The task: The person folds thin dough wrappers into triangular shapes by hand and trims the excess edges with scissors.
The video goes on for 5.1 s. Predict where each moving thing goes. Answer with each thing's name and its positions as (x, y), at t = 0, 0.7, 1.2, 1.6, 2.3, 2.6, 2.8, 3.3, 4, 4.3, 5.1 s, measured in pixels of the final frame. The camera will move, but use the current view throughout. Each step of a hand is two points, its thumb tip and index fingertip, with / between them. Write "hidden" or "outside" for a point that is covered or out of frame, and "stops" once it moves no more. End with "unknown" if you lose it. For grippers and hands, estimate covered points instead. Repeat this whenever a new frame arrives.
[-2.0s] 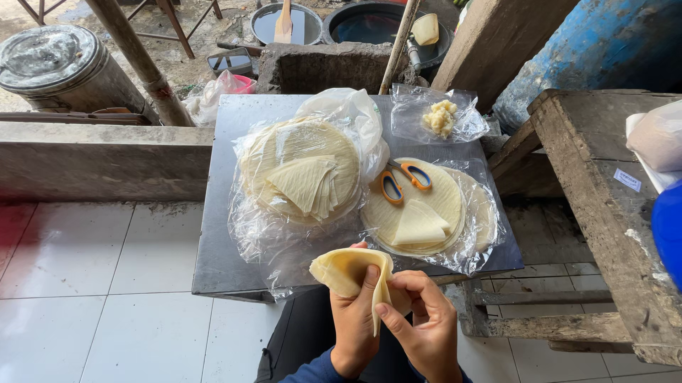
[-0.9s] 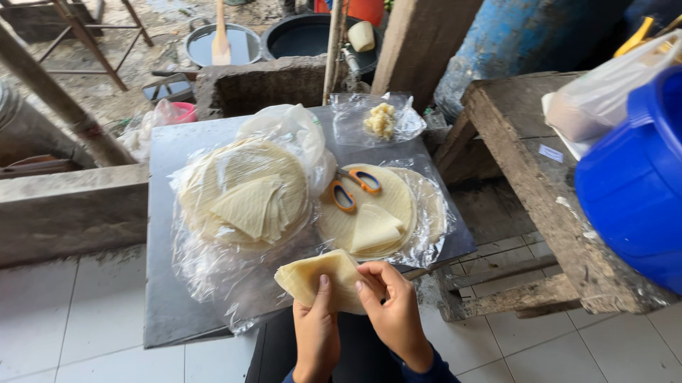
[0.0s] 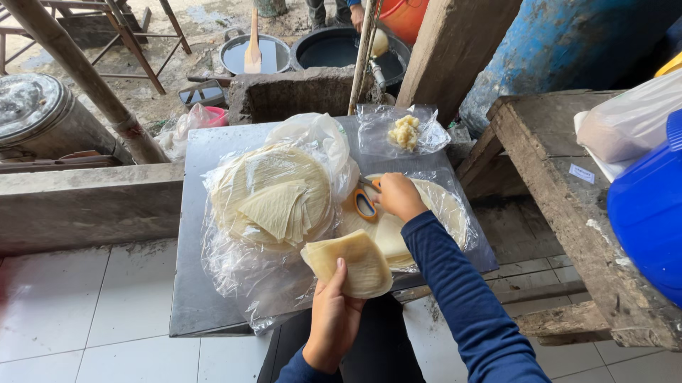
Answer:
orange-handled scissors: (365, 194) (383, 183) (428, 291) (401, 333) (383, 342) (387, 342) (407, 339) (429, 320) (442, 320) (455, 318) (426, 194)
thick folded dough wrapper: (348, 264) (331, 261) (330, 245) (363, 246) (362, 244) (361, 246) (339, 220) (280, 218) (276, 203) (274, 209) (274, 209)
folded triangular dough wrapper: (392, 239) (392, 239) (392, 239) (392, 239) (392, 239) (392, 239) (392, 239) (392, 239) (392, 239) (408, 234) (402, 264)
left hand: (337, 262)/(348, 251) (315, 261)/(326, 248) (310, 245)/(328, 230) (343, 242)/(360, 232) (326, 247)/(359, 236) (357, 245)/(360, 239) (331, 220)/(333, 200) (294, 204)/(293, 195) (326, 220)/(319, 189) (400, 236)/(387, 199) (391, 299)/(402, 290)
right hand: (370, 200)/(377, 189) (381, 185)/(400, 195) (456, 315)/(410, 292) (415, 361)/(385, 350) (388, 360)/(370, 360) (388, 354)/(372, 358) (405, 345)/(387, 354) (431, 335)/(409, 344) (452, 339)/(420, 340) (470, 358)/(428, 335) (416, 212)/(436, 192)

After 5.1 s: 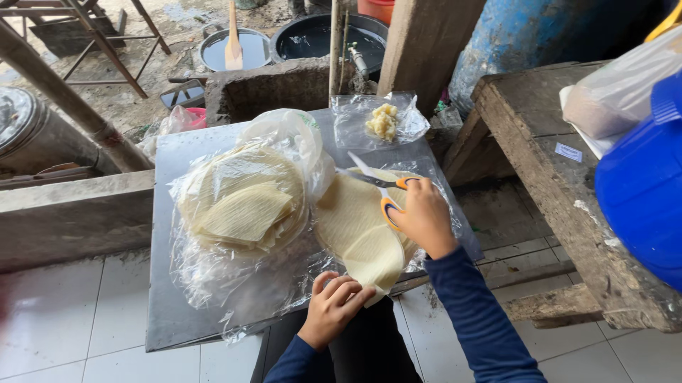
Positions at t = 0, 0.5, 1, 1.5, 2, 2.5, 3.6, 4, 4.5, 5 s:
orange-handled scissors: (394, 186) (369, 201) (369, 201) (369, 201) (365, 198) (376, 202) (402, 199) (402, 199) (402, 199) (408, 201)
folded triangular dough wrapper: (375, 261) (364, 270) (267, 257) (239, 212) stops
thin round dough wrapper: (350, 211) (350, 211) (350, 211) (350, 211) (350, 211) (352, 223) (390, 173) (374, 242) (371, 230) (366, 226)
left hand: (365, 298)/(375, 287) (340, 286)/(347, 271) (250, 238)/(276, 223) (212, 213)/(202, 199) (290, 239)/(272, 217) (360, 253)/(367, 239) (389, 180)/(396, 145) (360, 274)/(371, 262) (346, 233)/(339, 214) (395, 253)/(395, 229)
right hand: (386, 205)/(405, 183) (366, 261)/(366, 226) (268, 257)/(260, 255) (279, 196)/(262, 201) (368, 191)/(370, 174) (380, 219)/(390, 194) (402, 181)/(409, 155) (416, 265)/(415, 259) (392, 207)/(400, 207) (436, 234)/(429, 209)

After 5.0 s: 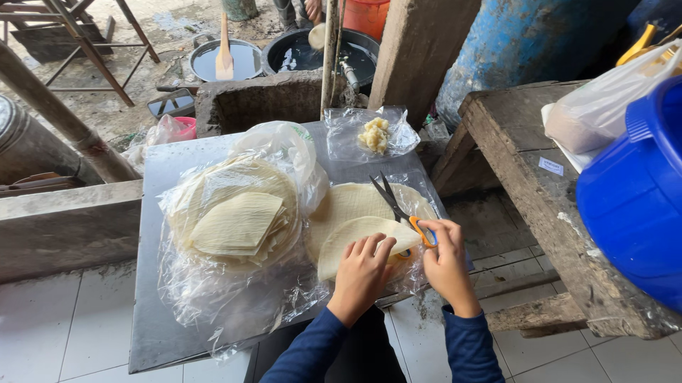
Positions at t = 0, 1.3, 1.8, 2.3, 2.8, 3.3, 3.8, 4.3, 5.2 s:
thin round dough wrapper: (362, 239) (355, 263) (361, 252) (359, 247) (354, 243) (349, 244) (352, 241) (354, 242) (358, 241)
left hand: (390, 267)/(390, 242) (345, 280)/(352, 267) (354, 268)/(354, 257) (356, 260)/(354, 250) (353, 252)/(349, 241) (349, 254)/(350, 242) (345, 267)/(358, 248) (347, 264)/(357, 240) (357, 253)/(354, 241)
right hand: (430, 248)/(423, 223) (375, 288)/(366, 273) (374, 264)/(377, 259) (372, 241)/(385, 247) (368, 231)/(384, 238) (376, 248)/(364, 243) (367, 275)/(363, 247) (372, 249)/(370, 221) (372, 232)/(384, 226)

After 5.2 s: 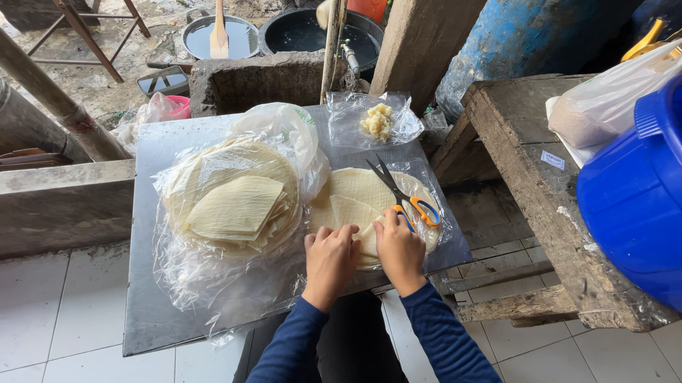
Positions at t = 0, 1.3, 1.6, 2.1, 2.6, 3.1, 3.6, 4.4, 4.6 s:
orange-handled scissors: (403, 197) (403, 197) (403, 197) (403, 197) (403, 197) (403, 197) (402, 198) (439, 250) (426, 279)
thin round dough wrapper: (361, 230) (349, 221) (340, 219) (342, 218) (346, 226) (349, 258) (353, 258) (348, 242) (346, 240)
left hand: (358, 241)/(355, 230) (345, 235)/(331, 211) (340, 230)/(322, 206) (341, 232)/(315, 202) (337, 233)/(300, 209) (334, 247)/(342, 227) (335, 245)/(347, 235) (320, 227)/(338, 216) (309, 224)/(336, 214)
right hand: (374, 221)/(385, 215) (343, 200)/(347, 199) (333, 198)/(343, 198) (345, 209)/(326, 203) (353, 215)/(354, 208) (375, 278)/(374, 266) (401, 216)/(421, 209) (469, 283)/(428, 265) (448, 314)/(408, 294)

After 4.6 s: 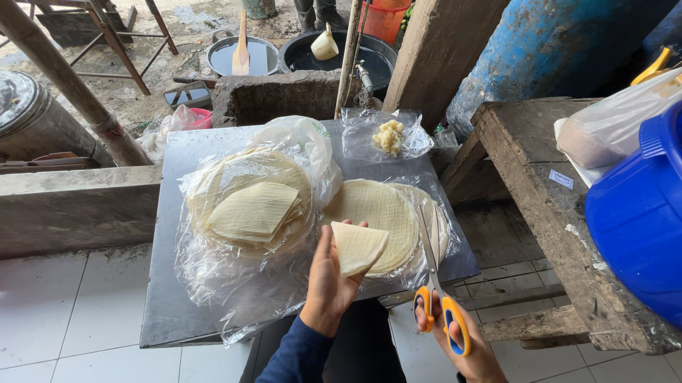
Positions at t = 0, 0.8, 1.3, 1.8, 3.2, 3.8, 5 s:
orange-handled scissors: (436, 287) (420, 322) (436, 317) (428, 322) (407, 291) (395, 295) (392, 280)
thin round dough wrapper: (358, 247) (360, 243) (365, 245) (366, 245) stops
left hand: (324, 230)/(349, 222) (345, 230)/(355, 225) (360, 226)/(359, 223) (359, 219)/(356, 219) (357, 231)/(360, 232) stops
right hand: (457, 322)/(418, 303) (411, 367)/(392, 340) (416, 350)/(402, 326) (406, 364)/(393, 343) (395, 324)/(375, 328) (383, 326)/(372, 329) (387, 306)/(373, 312)

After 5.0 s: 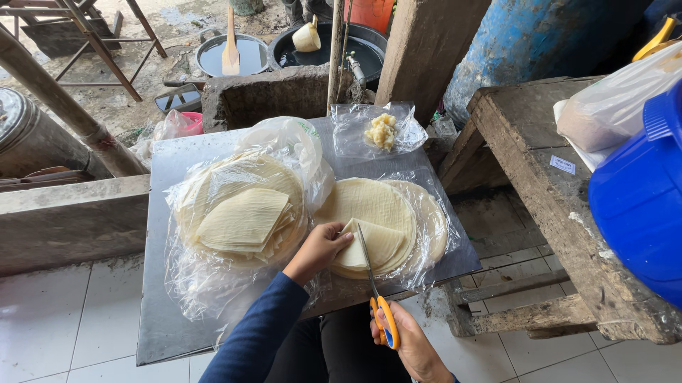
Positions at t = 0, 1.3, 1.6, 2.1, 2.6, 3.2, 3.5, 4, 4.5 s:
orange-handled scissors: (376, 295) (376, 288) (376, 288) (376, 287) (402, 304) (393, 315) (411, 313) (432, 254) (439, 254)
thin round dough wrapper: (365, 244) (366, 244) (366, 245) (366, 245) (330, 251) (332, 261) (334, 258) (351, 284) (353, 284)
left hand: (354, 234)/(358, 231) (354, 238)/(357, 234) (354, 237)/(357, 234) (350, 240)/(353, 237) (316, 241)/(325, 221) (288, 244)/(339, 222) (286, 244)/(341, 218) (305, 263)/(365, 241) (303, 262)/(365, 243)
right hand: (383, 308)/(370, 314) (379, 301)/(372, 308) (378, 303)/(372, 308) (383, 296)/(373, 308) (407, 323)/(394, 323) (393, 339)/(387, 330) (402, 338)/(397, 317) (400, 278)/(422, 260) (405, 275)/(429, 262)

